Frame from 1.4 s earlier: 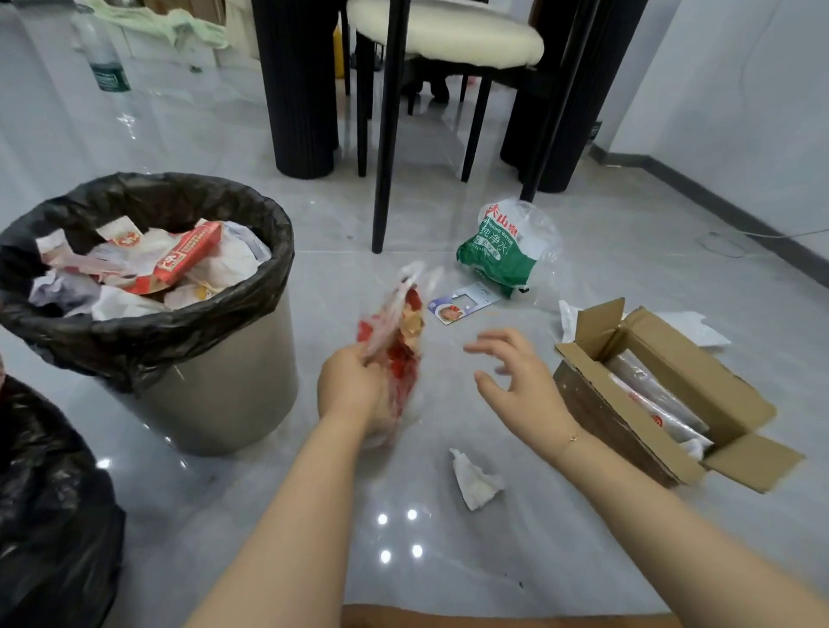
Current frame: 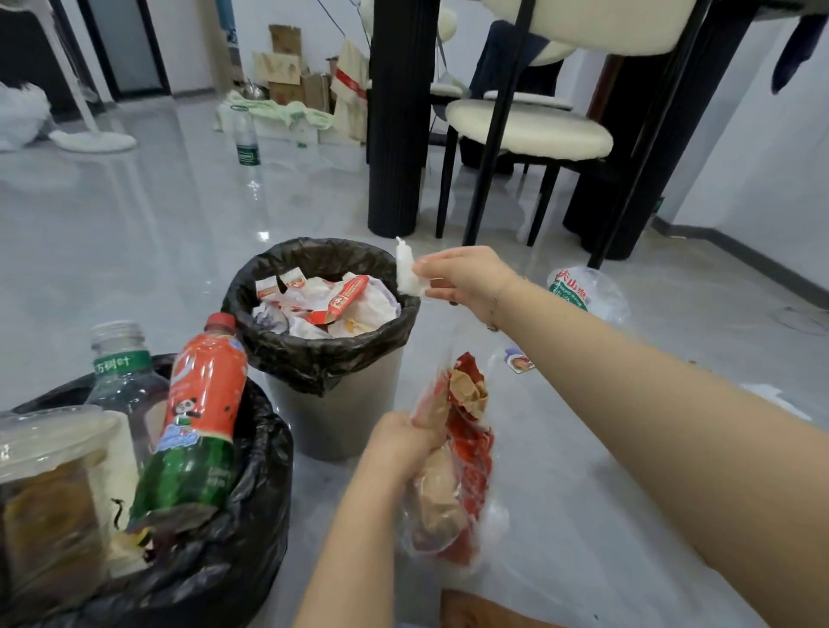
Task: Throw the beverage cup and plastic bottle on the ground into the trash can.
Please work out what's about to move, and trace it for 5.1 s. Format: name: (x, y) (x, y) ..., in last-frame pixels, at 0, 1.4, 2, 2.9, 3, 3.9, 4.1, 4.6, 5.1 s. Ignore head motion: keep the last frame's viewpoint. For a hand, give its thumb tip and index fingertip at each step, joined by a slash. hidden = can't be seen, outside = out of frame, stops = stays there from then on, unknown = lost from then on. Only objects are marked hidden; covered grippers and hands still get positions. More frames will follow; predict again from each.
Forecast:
plastic bag of red and brown paper wrappers: (451, 460) (561, 500) (583, 477) (559, 469) (563, 467) (595, 468) (597, 457) (455, 298) (327, 308)
left hand: (439, 433)/(438, 437) (587, 483)/(575, 476) (605, 493)/(592, 482) (598, 439)/(599, 473) (599, 453)/(597, 469) (616, 478)/(599, 450) (603, 464)/(593, 438) (414, 297)/(390, 258) (351, 329)/(297, 306)
right hand: (411, 270)/(417, 265) (624, 518)/(607, 499) (630, 522)/(616, 470) (640, 517)/(613, 480) (638, 520)/(613, 489) (627, 506)/(654, 465) (641, 484)/(649, 451) (466, 304)/(478, 292) (351, 318)/(344, 295)

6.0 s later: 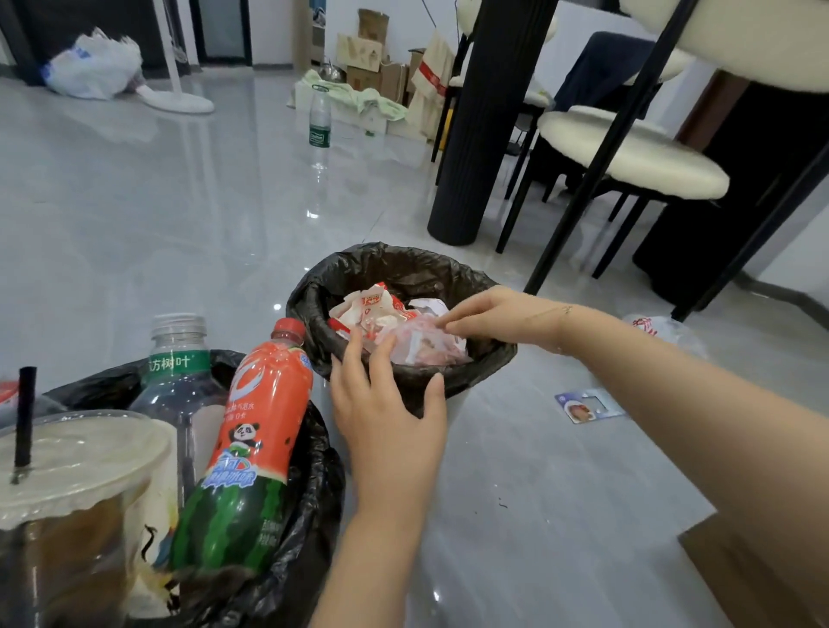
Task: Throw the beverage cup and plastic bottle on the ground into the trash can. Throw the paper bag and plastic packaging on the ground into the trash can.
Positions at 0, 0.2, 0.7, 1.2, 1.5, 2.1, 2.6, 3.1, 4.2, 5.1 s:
blue packaging card: (589, 405) (589, 405) (589, 405) (589, 405) (598, 404) (610, 521) (618, 585) (798, 610) outside (790, 576)
open cardboard box: (738, 576) (738, 576) (738, 576) (738, 576) (738, 576) (738, 576) (738, 576) (738, 576) (750, 621) (719, 626)
left hand: (437, 378)/(395, 334) (462, 398)/(436, 343) (667, 563)/(673, 523) (603, 495)/(609, 478) (599, 436)/(597, 414) (625, 575)/(603, 557) outside/(579, 558) outside/(774, 618) outside (768, 627)/(754, 614)
right hand: (445, 327)/(431, 328) (520, 337)/(497, 328) (788, 618)/(764, 575) (694, 591)/(696, 564) (656, 574)/(658, 555) (695, 576)/(687, 551) (748, 618)/(728, 593) outside outside outside

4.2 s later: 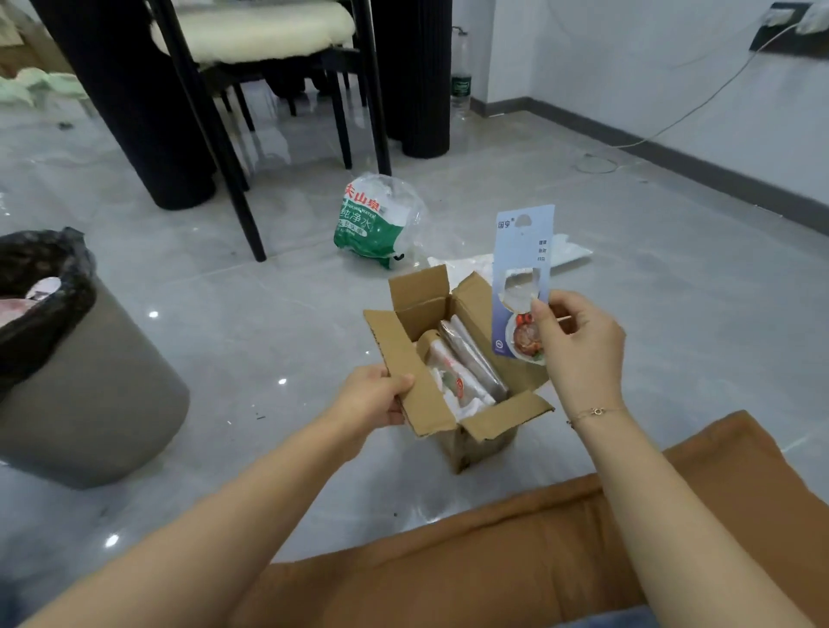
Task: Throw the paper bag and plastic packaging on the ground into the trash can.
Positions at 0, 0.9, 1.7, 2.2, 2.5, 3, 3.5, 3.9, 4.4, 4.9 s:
blue packaging card: (522, 285) (420, 333) hidden hidden hidden hidden hidden hidden hidden hidden
open cardboard box: (460, 375) (410, 397) (387, 367) (262, 396) stops
long white plastic mailer: (557, 254) (557, 254) (557, 254) (557, 254) (557, 254) (513, 257) (524, 277) (527, 306) (504, 325) (502, 326)
clear plastic bag: hidden hidden hidden hidden hidden (508, 303) (488, 306) (507, 278) (467, 307) (462, 316)
clear plastic bag: hidden hidden hidden hidden (446, 242) (446, 242) (446, 242) (446, 242) (446, 242) (455, 267)
left hand: (410, 379)/(415, 379) (369, 383)/(376, 379) (331, 375)/(341, 378) (407, 333)/(413, 311) (487, 292)/(493, 279) (495, 308)/(500, 278) (508, 293)/(516, 297) (513, 308)/(515, 319) (440, 262)/(452, 242) (430, 287)/(451, 273)
right hand: (537, 298)/(531, 300) (440, 360)/(446, 366) (485, 349)/(463, 339) (523, 339)/(509, 319) (552, 333)/(545, 318) (523, 349)/(521, 333) (528, 338)/(534, 335) (523, 321)/(538, 326) (500, 349)/(529, 323) (497, 351)/(523, 326)

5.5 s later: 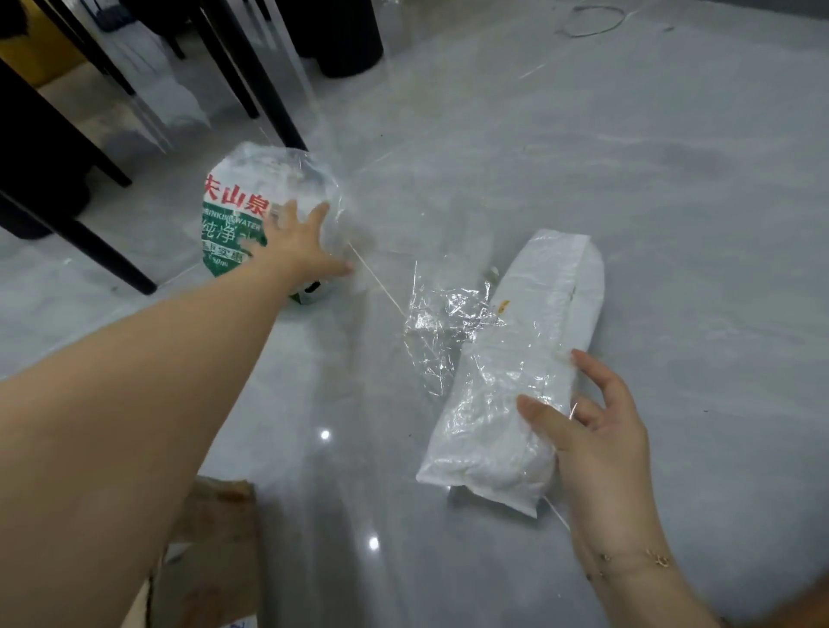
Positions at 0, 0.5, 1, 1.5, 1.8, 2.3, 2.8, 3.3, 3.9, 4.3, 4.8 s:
long white plastic mailer: (521, 369) (539, 367) (579, 477) (466, 614) outside outside stops
green and white bottled-water wrap: (266, 218) (339, 268) (368, 373) (321, 371) stops
clear plastic bag: (440, 339) (459, 347) (472, 514) outside outside outside outside outside outside outside outside
clear plastic bag: (460, 278) (460, 278) (475, 376) outside hidden hidden hidden hidden hidden hidden hidden
left hand: (350, 271)/(327, 207) (398, 338)/(417, 305) (418, 502)/(431, 465) outside outside outside outside unknown
right hand: (516, 403)/(563, 348) (527, 399)/(571, 348) (608, 547)/(618, 443) outside outside outside outside outside outside outside outside

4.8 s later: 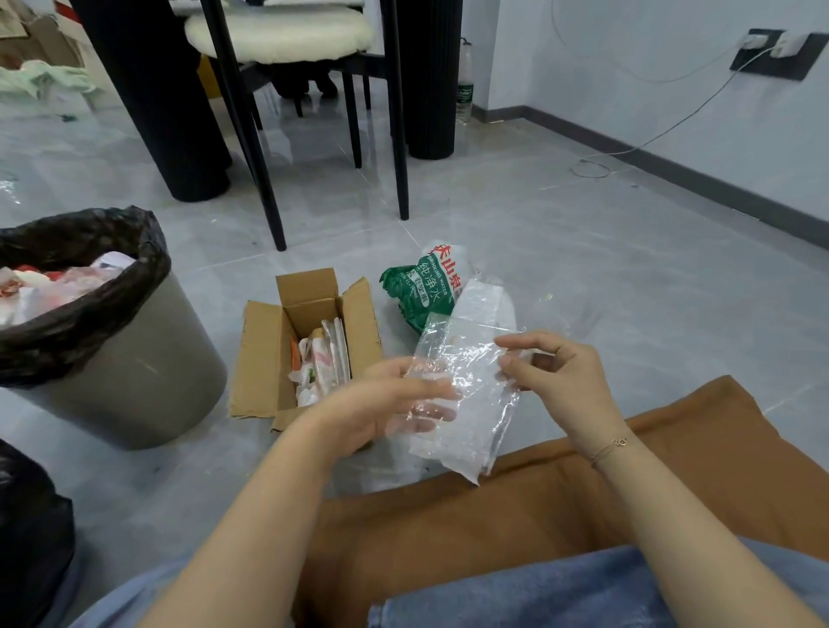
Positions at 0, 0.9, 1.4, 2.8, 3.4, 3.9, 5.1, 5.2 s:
open cardboard box: (313, 359) (313, 359) (313, 359) (342, 364) stops
clear plastic bag: (460, 388) (447, 379) (409, 365) (330, 373) (344, 368) stops
clear plastic bag: (551, 321) (551, 321) (551, 321) (551, 321) (551, 321) (551, 321) (589, 317) (577, 312)
left hand: (454, 384)/(453, 374) (440, 372)/(421, 352) (359, 331)/(356, 303) (318, 376)/(283, 355) (295, 330)/(280, 295) (483, 408)/(492, 379) (502, 391)/(509, 388) (496, 369)/(506, 368)
right hand: (500, 361)/(497, 339) (498, 383)/(462, 379) (440, 367)/(446, 338) (341, 388)/(338, 392) (402, 348)/(389, 343) (555, 380)/(549, 371) (595, 320)/(588, 330) (584, 323)/(574, 321)

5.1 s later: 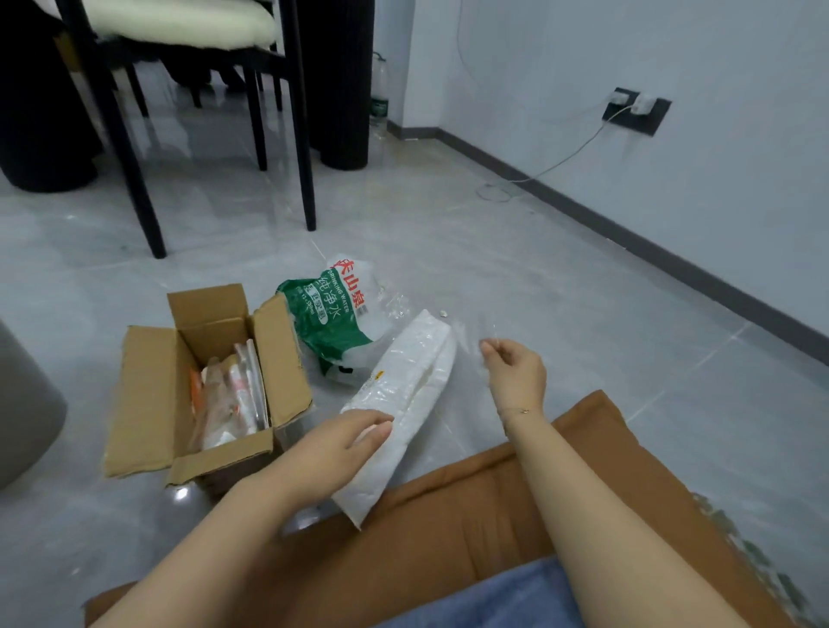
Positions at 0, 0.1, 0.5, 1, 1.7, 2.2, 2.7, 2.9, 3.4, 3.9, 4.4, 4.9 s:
clear plastic bag: (466, 350) (445, 345) (333, 372) (350, 369) (369, 371) (357, 392) (373, 380) (364, 372) (350, 390) (285, 371) (210, 388) (219, 399)
left hand: (392, 422)/(402, 417) (385, 400)/(398, 396) (335, 353)/(361, 371) (347, 374)/(345, 366) (350, 373)/(360, 371) (312, 331)/(345, 350) (348, 387)/(347, 378) (338, 380)/(338, 366) (331, 397)/(324, 359) (174, 380)/(157, 346) (180, 410)/(137, 365) (181, 412)/(138, 366)
right hand: (487, 343)/(481, 353) (474, 348)/(465, 345) (371, 416)/(349, 407) (401, 364)/(395, 357) (400, 375)/(386, 362) (404, 375)/(396, 366) (383, 393)/(394, 349) (391, 390)/(390, 361) (402, 389)/(376, 384) (312, 395)/(315, 359) (228, 380)/(210, 360) (216, 424)/(218, 431)

